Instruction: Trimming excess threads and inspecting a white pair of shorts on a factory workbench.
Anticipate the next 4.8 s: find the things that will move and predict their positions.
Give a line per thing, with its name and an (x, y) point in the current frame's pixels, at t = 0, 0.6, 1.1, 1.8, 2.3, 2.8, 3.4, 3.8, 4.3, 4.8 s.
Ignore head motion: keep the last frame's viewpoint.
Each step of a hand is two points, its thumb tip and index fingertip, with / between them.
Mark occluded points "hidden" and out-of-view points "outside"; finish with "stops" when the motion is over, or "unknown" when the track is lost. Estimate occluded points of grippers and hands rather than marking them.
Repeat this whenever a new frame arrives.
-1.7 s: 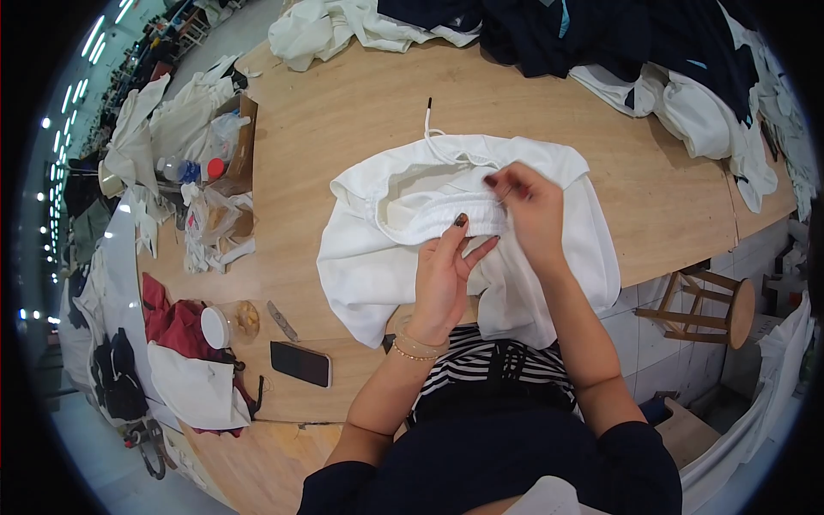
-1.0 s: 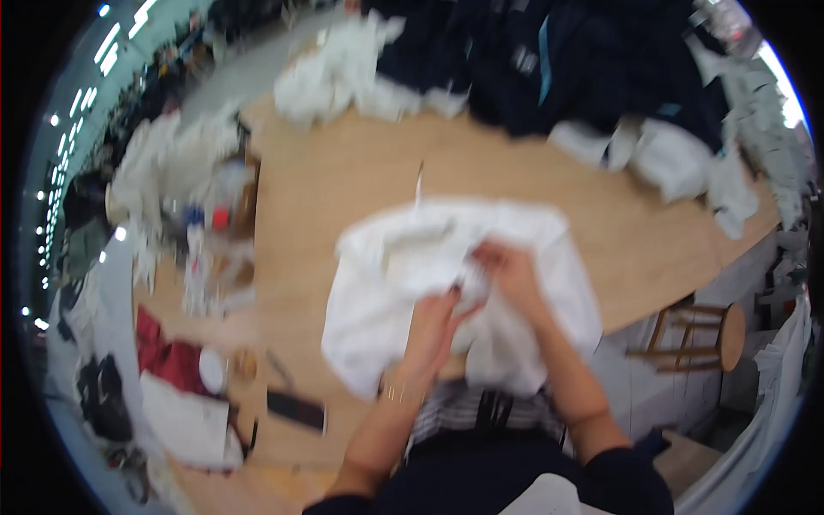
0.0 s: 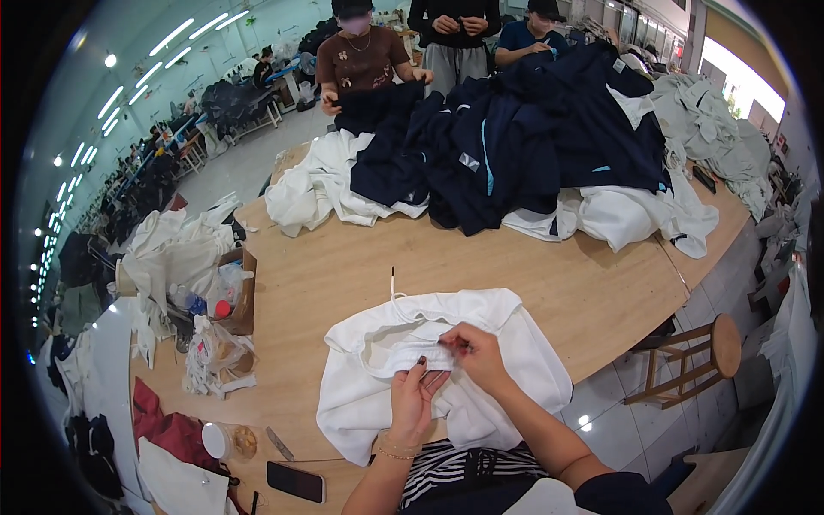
red-handled thread snips: (453, 344) (450, 349) hidden hidden (465, 351) (458, 357) (485, 326) (486, 334) (452, 349) (451, 349)
left hand: (419, 363)/(425, 355) (419, 366)/(427, 356) (418, 391)/(421, 400) (424, 348)/(425, 350) (425, 355)/(424, 357) (428, 356)/(427, 357) (434, 359)/(429, 347) (419, 357)/(423, 354) (424, 352)/(424, 350) (422, 348)/(425, 348)
right hand: (452, 340)/(448, 335) (445, 350)/(440, 330) (576, 296)/(573, 291) (516, 329)/(511, 327) (465, 355)/(477, 350) (454, 364)/(466, 360) (484, 328)/(490, 333) (485, 338)/(488, 335) (454, 356)/(464, 345) (452, 358)/(458, 346)

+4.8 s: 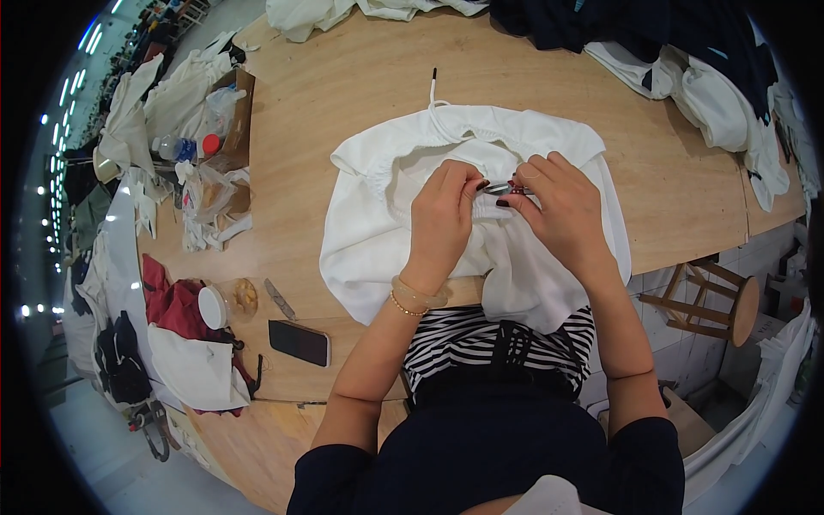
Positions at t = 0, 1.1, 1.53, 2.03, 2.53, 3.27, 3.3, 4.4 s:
white drawstring shorts: (479, 212) (476, 204) (475, 198) (478, 203) (487, 208) (497, 211) stops
red-handled thread snips: (510, 188) (525, 168) (523, 190) (547, 156) (557, 177) (557, 185) (555, 186) (550, 171)
left hand: (469, 179)/(473, 179) (485, 214)/(489, 221) (475, 203)/(484, 197) (468, 193)/(480, 185) (506, 204)/(488, 188) (501, 174)/(501, 169) (500, 174)/(500, 170) (484, 182)/(484, 179)
right hand: (509, 200)/(522, 186) (513, 164)/(513, 163) (509, 181)/(501, 179) (542, 162)/(541, 164) (558, 182)/(555, 182) (555, 194)/(560, 187) (553, 195)/(561, 188) (544, 184)/(553, 173)

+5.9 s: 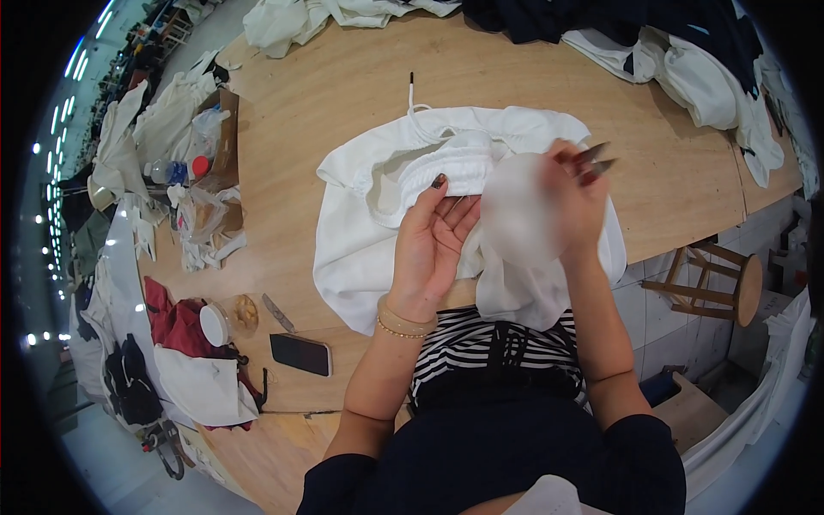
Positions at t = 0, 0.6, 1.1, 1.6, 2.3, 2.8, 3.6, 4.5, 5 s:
white drawstring shorts: (470, 193) (470, 200) (466, 213) (466, 199) (472, 207) (470, 216) hidden (458, 208) (458, 208)
red-handled thread snips: (588, 165) (601, 79) (518, 128) (510, 205) (529, 172) (540, 160) (520, 179) (572, 160) (568, 171)
left hand: (436, 186)/(449, 176) (432, 188)/(448, 168) (431, 195)/(449, 170) (444, 201)/(461, 190) (479, 228)/(475, 221) (466, 170)/(468, 167) unknown
right hand: (544, 160)/(537, 169) (573, 70)/(557, 66) (521, 115)/(500, 122) (492, 194)/(483, 168) (500, 183)/(502, 191) (528, 168)/(526, 153) (523, 187)/(533, 175) (566, 167)/(574, 158) (560, 180)/(570, 171)

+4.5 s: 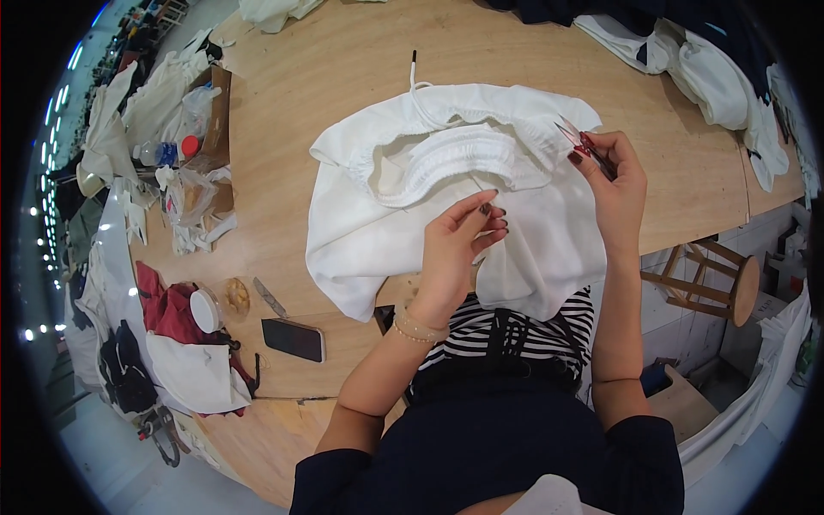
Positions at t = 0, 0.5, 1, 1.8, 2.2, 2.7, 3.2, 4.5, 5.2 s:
red-handled thread snips: (582, 147) (577, 158) (607, 180) (529, 170) (564, 181) (583, 149) (590, 150) (629, 102) (629, 98)
left hand: (479, 204)/(490, 197) (484, 197)/(493, 195) (499, 221)/(506, 213) (481, 181)/(484, 165) (476, 169)/(474, 155) (479, 170)/(477, 152) (478, 171)/(473, 151) (303, 166)/(317, 150) (239, 183)/(254, 165)
right hand: (576, 154)/(584, 145) (568, 167)/(578, 158) (578, 171)/(572, 187) (517, 164)/(514, 155) (534, 156)/(534, 156) (539, 150)/(539, 153) (542, 152)/(548, 144) (599, 96)/(595, 85) (613, 88)/(609, 90)

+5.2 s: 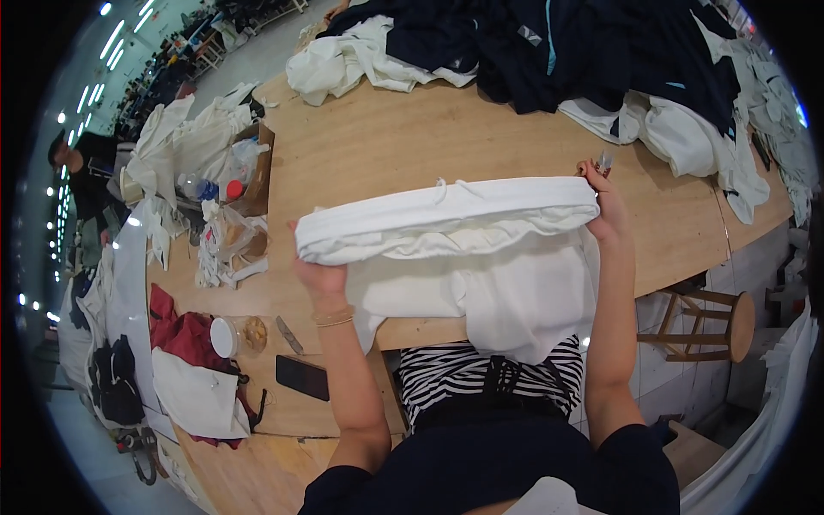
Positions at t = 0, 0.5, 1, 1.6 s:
red-handled thread snips: (603, 167) (608, 169) (608, 170) (610, 186)
left hand: (284, 227)/(301, 214) (311, 228)/(339, 215) (315, 230)/(344, 217) (305, 237)/(353, 207)
right hand: (589, 160)/(586, 163) (593, 166)/(588, 175) (593, 170)/(589, 177) (597, 177)/(588, 174)

